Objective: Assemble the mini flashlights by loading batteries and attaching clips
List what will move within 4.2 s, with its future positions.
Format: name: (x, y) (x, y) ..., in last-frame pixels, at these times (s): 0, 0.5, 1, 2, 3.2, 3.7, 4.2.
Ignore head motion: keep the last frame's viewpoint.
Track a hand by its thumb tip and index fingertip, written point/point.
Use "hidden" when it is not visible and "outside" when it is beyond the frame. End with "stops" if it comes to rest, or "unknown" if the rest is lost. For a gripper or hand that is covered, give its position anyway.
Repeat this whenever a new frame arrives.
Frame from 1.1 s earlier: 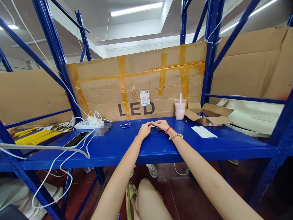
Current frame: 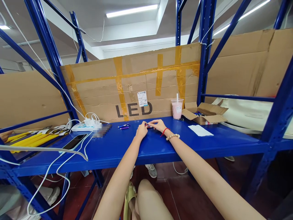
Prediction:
right hand: (148, 124)/(148, 124) (145, 127)/(146, 127) (151, 118)/(151, 119) (151, 122)/(150, 121) (151, 122)/(151, 123) (150, 121)/(150, 124) unknown

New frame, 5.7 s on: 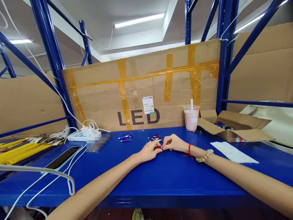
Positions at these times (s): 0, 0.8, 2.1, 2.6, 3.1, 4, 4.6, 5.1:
left hand: (161, 149)/(160, 149) (159, 145)/(159, 147) (160, 148)/(163, 151) (159, 149)/(161, 152) (159, 145)/(163, 145) (160, 143)/(163, 146) (160, 146)/(159, 148) (160, 146)/(160, 147)
right hand: (162, 149)/(163, 148) (159, 142)/(163, 147) (162, 150)/(165, 154) (160, 149)/(167, 156) (159, 143)/(164, 151) (163, 142)/(162, 143) (162, 144)/(163, 146) (161, 144)/(164, 147)

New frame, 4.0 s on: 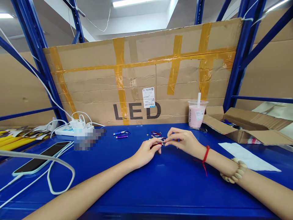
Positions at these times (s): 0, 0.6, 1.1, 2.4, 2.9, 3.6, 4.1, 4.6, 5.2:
red mini flashlight: (158, 144) (158, 146) (157, 146) (156, 143) (158, 146) (161, 150) (159, 148) (158, 143) (158, 141)
left hand: (162, 144)/(166, 146) (162, 146)/(161, 149) (162, 147)/(162, 148) (161, 142)/(163, 143) (164, 146)/(165, 147) (163, 151)/(164, 154) (161, 149)/(162, 152) (161, 144)/(167, 143) (159, 143)/(163, 142)
right hand: (165, 142)/(164, 143) (164, 145)/(165, 146) (163, 144)/(166, 148) (162, 142)/(163, 141) (164, 145)/(167, 146) (165, 150)/(167, 151) (164, 146)/(164, 153) (163, 143)/(164, 151) (164, 143)/(163, 140)

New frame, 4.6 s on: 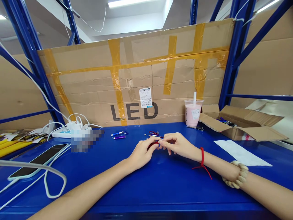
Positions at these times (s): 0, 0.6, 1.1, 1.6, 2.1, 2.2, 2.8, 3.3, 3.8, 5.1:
left hand: (158, 144)/(163, 142) (156, 142)/(159, 141) (156, 144)/(160, 145) (156, 144)/(160, 145) (157, 145)/(160, 146) (157, 145)/(160, 146) (157, 146)/(159, 147) (157, 145)/(159, 146) (157, 146)/(158, 149) (159, 148)/(161, 146)
right hand: (158, 143)/(160, 150) (160, 142)/(160, 140) (160, 144)/(160, 143) (159, 147)/(160, 144) (160, 146)/(160, 145) (160, 146)/(160, 145) (159, 146)/(160, 146) (159, 145)/(160, 145) (159, 146)/(161, 148) (160, 147)/(162, 147)

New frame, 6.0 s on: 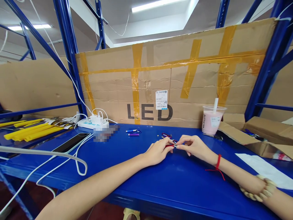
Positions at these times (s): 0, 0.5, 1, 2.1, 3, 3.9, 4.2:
right hand: (175, 146)/(176, 148) (174, 145)/(177, 147) (174, 143)/(176, 145) (177, 142)/(178, 144) (175, 148)/(178, 152) (174, 148)/(177, 154) (173, 145)/(176, 151)

